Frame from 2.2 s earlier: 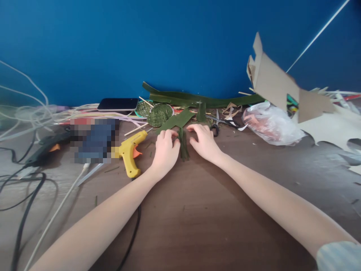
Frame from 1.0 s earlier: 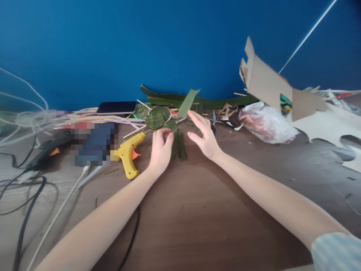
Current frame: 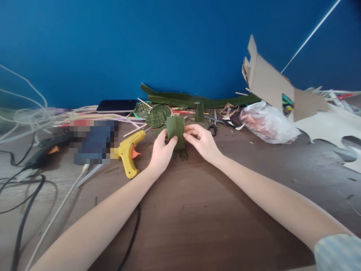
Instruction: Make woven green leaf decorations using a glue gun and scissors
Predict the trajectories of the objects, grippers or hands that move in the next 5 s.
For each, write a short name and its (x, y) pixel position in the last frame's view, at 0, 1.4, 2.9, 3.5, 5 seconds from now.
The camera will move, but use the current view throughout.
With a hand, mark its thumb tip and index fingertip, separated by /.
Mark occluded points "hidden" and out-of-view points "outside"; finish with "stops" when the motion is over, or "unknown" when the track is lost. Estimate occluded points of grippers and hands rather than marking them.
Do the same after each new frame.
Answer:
wide green leaf piece: (176, 132) (165, 130) (167, 130) (176, 133) (177, 132)
left hand: (176, 137)/(177, 134) (170, 132)/(172, 130) (170, 133)/(173, 129) (179, 138)/(181, 136) (179, 138)/(182, 136)
right hand: (183, 135)/(184, 132) (182, 143)/(185, 142) (183, 142)/(184, 138) (184, 136)/(184, 139) (185, 136)/(184, 139)

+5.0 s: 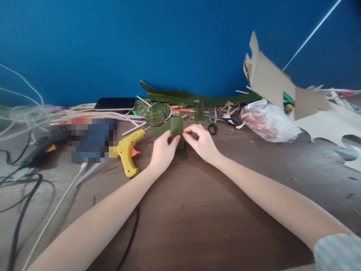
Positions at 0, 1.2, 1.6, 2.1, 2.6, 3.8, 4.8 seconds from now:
left hand: (179, 136)/(181, 135) (173, 133)/(176, 134) (179, 137)/(181, 136) (179, 137)/(177, 145) (173, 133)/(176, 136) (181, 138)/(175, 147) (176, 135)/(172, 144)

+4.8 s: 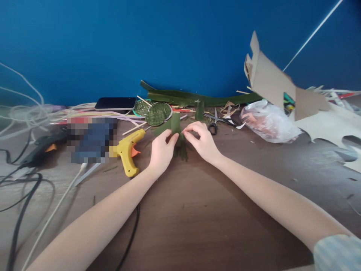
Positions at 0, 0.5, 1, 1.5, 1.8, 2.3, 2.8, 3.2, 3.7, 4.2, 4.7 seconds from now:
wide green leaf piece: (175, 126) (178, 127) (173, 125) (171, 124) (177, 127) (180, 127) (168, 123) (171, 123) (178, 127) (182, 128) (167, 124)

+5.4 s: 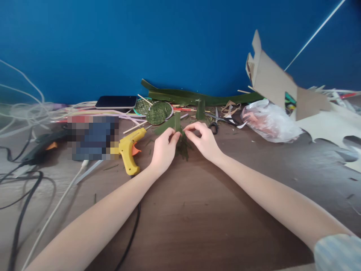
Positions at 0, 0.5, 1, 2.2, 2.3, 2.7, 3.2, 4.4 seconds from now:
wide green leaf piece: (177, 124) (182, 127) (182, 127) (173, 123) (175, 124) (182, 128) (181, 128) (166, 124)
left hand: (178, 134)/(175, 141) (182, 136)/(179, 143) (180, 135)/(180, 139) (173, 131)/(173, 133) (175, 132)/(174, 134) (181, 136)/(181, 140) (181, 137)/(181, 140) (166, 131)/(169, 136)
right hand: (186, 132)/(185, 134) (186, 133)/(186, 137) (186, 135)/(187, 139) (189, 136)/(187, 129) (190, 133)/(187, 129) (185, 133)/(185, 136) (186, 135)/(186, 138) (191, 130)/(193, 131)

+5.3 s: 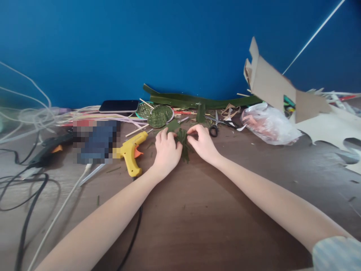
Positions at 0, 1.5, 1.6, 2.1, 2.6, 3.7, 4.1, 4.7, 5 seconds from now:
wide green leaf piece: (171, 126) (186, 126) (184, 126) (179, 132) (162, 125) (180, 132) (178, 130) (167, 125) (178, 130)
left hand: (176, 142)/(177, 138) (178, 140)/(178, 134) (179, 139)/(176, 132) (182, 137)/(184, 134) (166, 128)/(170, 125) (180, 137)/(183, 139) (178, 136)/(181, 137) (172, 131)/(175, 131) (178, 137)/(182, 135)
right hand: (190, 137)/(189, 135) (188, 133)/(187, 136) (188, 134)/(188, 138) (185, 138)/(185, 143) (185, 140)/(187, 143) (186, 137)/(185, 139) (188, 135)/(188, 137) (187, 139)/(188, 131) (186, 135)/(184, 138)

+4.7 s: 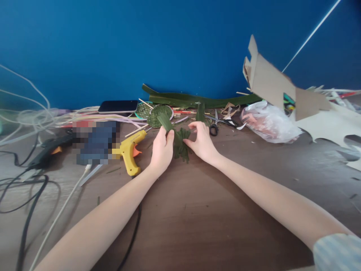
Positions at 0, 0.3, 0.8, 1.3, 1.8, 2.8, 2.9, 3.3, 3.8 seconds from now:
wide green leaf piece: (166, 124) (178, 129) (181, 129) (162, 121) (175, 127) (167, 123) (163, 122) (168, 122) (180, 129)
left hand: (172, 131)/(175, 131) (178, 136)/(181, 135) (181, 138)/(178, 145) (167, 130)/(168, 136) (177, 136)/(175, 143) (173, 133)/(174, 139) (169, 131)/(171, 137) (173, 134)/(177, 136) (182, 138)/(179, 147)
right hand: (186, 139)/(188, 130) (185, 134)/(184, 137) (186, 137)/(187, 140) (187, 138)/(189, 140) (184, 135)/(184, 137) (190, 132)/(191, 136) (190, 132)/(191, 136) (187, 137)/(187, 135) (185, 136)/(185, 139)

